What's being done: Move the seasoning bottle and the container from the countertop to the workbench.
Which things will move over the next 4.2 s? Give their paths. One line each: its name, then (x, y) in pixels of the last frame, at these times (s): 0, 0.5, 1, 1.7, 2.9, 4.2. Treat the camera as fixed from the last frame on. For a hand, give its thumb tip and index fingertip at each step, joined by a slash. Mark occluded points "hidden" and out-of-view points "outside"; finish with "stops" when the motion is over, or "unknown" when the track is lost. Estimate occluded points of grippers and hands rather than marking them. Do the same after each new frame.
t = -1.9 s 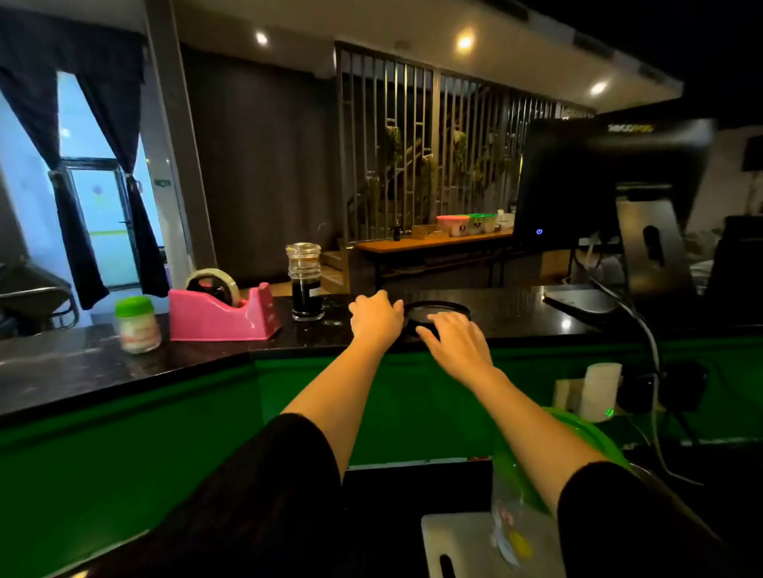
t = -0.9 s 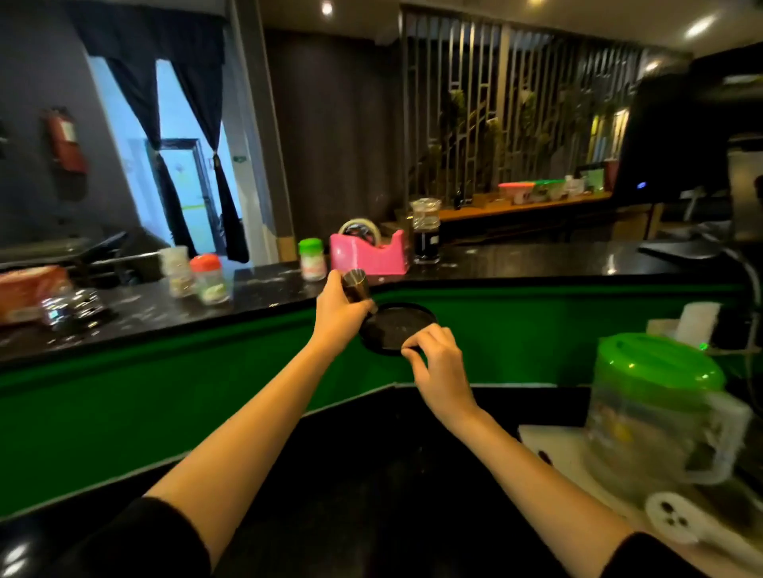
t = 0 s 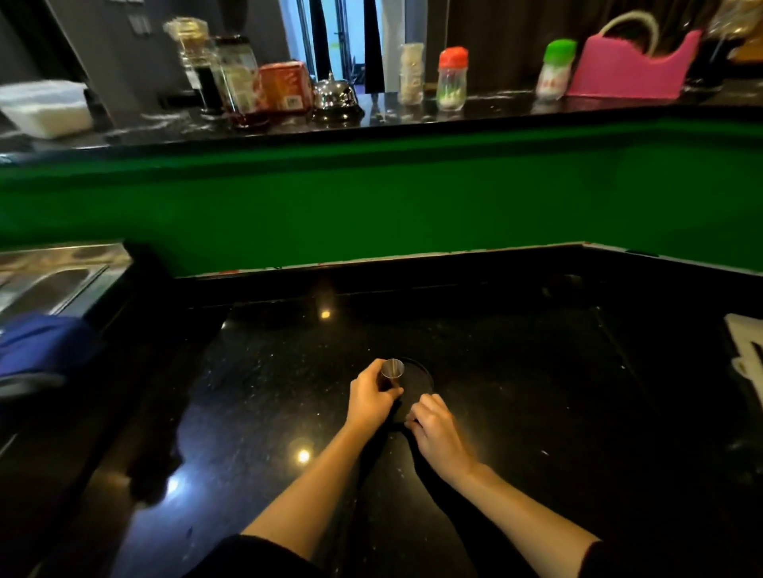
red-capped shaker: (452, 80) (452, 80) (452, 80) (453, 74) (457, 348) hidden
green-capped shaker: (556, 70) (556, 70) (556, 70) (555, 58) (496, 350) hidden
left hand: (399, 389)/(400, 368) (386, 372)/(383, 342) (460, 154)/(461, 130) (468, 93)/(458, 43) (476, 362)/(458, 341) (367, 99)/(320, 76)
right hand: (407, 418)/(408, 425) (442, 373)/(437, 364) (501, 157)/(501, 150) (546, 85)/(557, 40) (485, 371)/(497, 341) (396, 81)/(419, 72)

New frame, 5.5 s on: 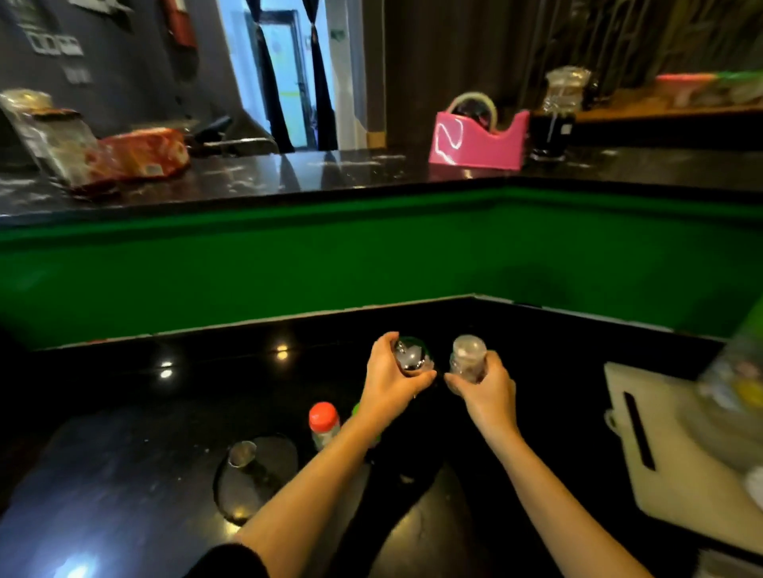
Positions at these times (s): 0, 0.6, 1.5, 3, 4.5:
chrome service bell: (411, 356) (419, 430) (412, 430) stops
clear plastic shaker: (467, 359) (478, 435) (363, 471) hidden (355, 465)
glass jar with orange-labelled lid: (72, 151) (72, 151) (72, 151) (36, 144) (49, 510)
red cardboard box: (145, 154) (145, 154) (145, 154) (141, 161) (170, 458)
left hand: (437, 375)/(399, 336) (441, 451)/(409, 402) (283, 490)/(288, 445) (74, 160)/(20, 147) (74, 535)/(20, 516)
right hand: (445, 378)/(466, 363) (457, 452)/(476, 432) (347, 494)/(376, 445) (92, 156)/(114, 137) (104, 520)/(139, 462)

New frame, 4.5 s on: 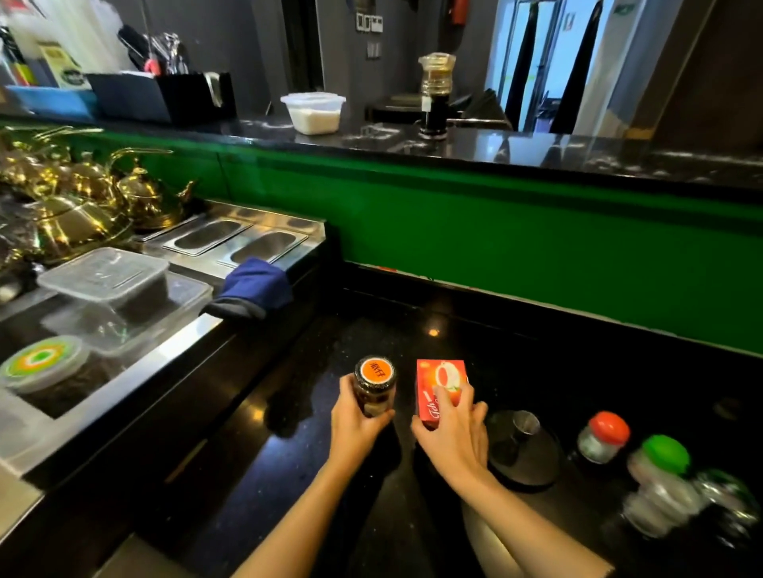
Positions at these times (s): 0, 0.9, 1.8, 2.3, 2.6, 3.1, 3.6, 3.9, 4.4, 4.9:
glass jar with orange-labelled lid: (374, 386) (391, 378) stops
plastic container of white powder: (314, 113) (314, 113) (314, 113) (311, 111) (353, 94) (496, 145) (507, 159) (476, 239) (464, 471) (458, 498)
glass cruet of dark sauce, amber-stained top: (435, 97) (435, 97) (435, 97) (435, 97) (435, 97) (430, 99) (415, 107) (393, 199) (369, 426) (386, 437)
left hand: (396, 415)/(370, 382) (376, 344)/(349, 302) (301, 146)/(292, 137) (293, 143)/(294, 142) (301, 120)/(302, 113) (445, 109)/(418, 97) (432, 120)/(420, 100) (411, 223)/(403, 189) (396, 474)/(379, 413) (400, 477)/(389, 423)
right hand: (413, 415)/(438, 383) (419, 314)/(437, 294) (297, 117)/(328, 79) (294, 114)/(318, 94) (334, 109)/(363, 71) (465, 163)/(526, 101) (478, 171)/(550, 123) (446, 256)/(509, 209) (427, 522)/(493, 451) (410, 538)/(480, 503)

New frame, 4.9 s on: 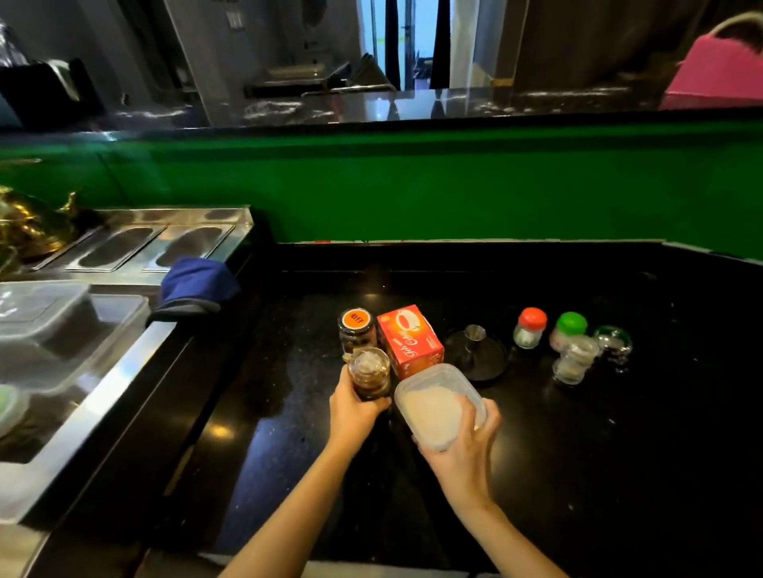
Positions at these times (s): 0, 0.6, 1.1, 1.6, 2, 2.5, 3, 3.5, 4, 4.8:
chrome service bell: (612, 344) (612, 344) (612, 344) (612, 344) (612, 344) (612, 344) (612, 344) (615, 342) (593, 326) (594, 326)
glass cruet of dark sauce, sticker on lid: outside outside outside outside outside outside outside (711, 323) (669, 348) hidden
left hand: (391, 404)/(369, 365) (466, 452)/(466, 427) (645, 242)/(661, 234) outside outside/(690, 73) outside/(691, 97) (670, 170)/(656, 135) (627, 347)/(623, 313) (608, 330)/(605, 305) (742, 114)/(751, 70)
right hand: (411, 446)/(458, 397) (500, 434)/(519, 399) (692, 279)/(700, 269) outside outside outside outside (662, 351)/(700, 317) (631, 379)/(647, 345) outside

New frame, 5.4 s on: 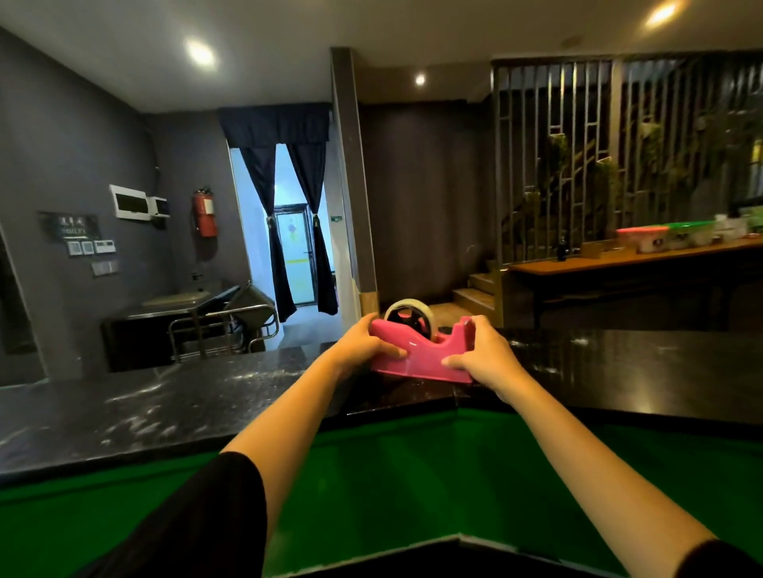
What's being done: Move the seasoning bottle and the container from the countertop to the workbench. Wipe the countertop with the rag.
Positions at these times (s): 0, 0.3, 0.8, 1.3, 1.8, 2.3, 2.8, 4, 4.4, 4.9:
pink tape dispenser: (421, 350) (419, 350) (336, 434) outside hidden hidden hidden hidden hidden hidden
left hand: (410, 360)/(392, 321) (402, 365)/(404, 328) (323, 460)/(297, 384) outside unknown
right hand: (440, 364)/(461, 325) (440, 364)/(456, 328) (390, 454)/(401, 375) outside unknown

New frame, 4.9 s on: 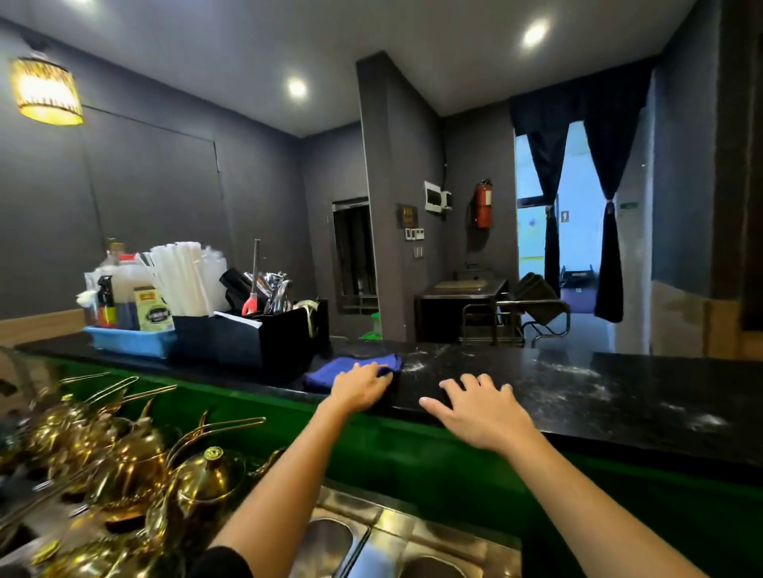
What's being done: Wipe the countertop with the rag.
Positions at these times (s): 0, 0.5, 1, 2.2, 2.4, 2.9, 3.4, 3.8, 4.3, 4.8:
blue rag: (352, 371) (316, 367) (395, 358) (398, 353) (336, 362) (443, 372) (370, 377) (514, 394) (377, 365) (527, 361)
left hand: (388, 376)/(386, 371) (327, 366)/(322, 356) (396, 361)/(389, 354) (405, 345)/(399, 354) (341, 358)/(331, 359) (473, 377)/(456, 366) (394, 380)/(377, 370) (559, 405)/(524, 385) (398, 359)/(376, 356) (556, 366)/(534, 353)
right hand: (424, 400)/(445, 383) (424, 397)/(442, 387) (425, 396)/(437, 380) (431, 383)/(440, 371) (508, 394)/(513, 393) (509, 399)/(519, 392) (594, 414)/(578, 387) (585, 414)/(591, 383) (598, 415)/(603, 386) (594, 409)/(601, 388)

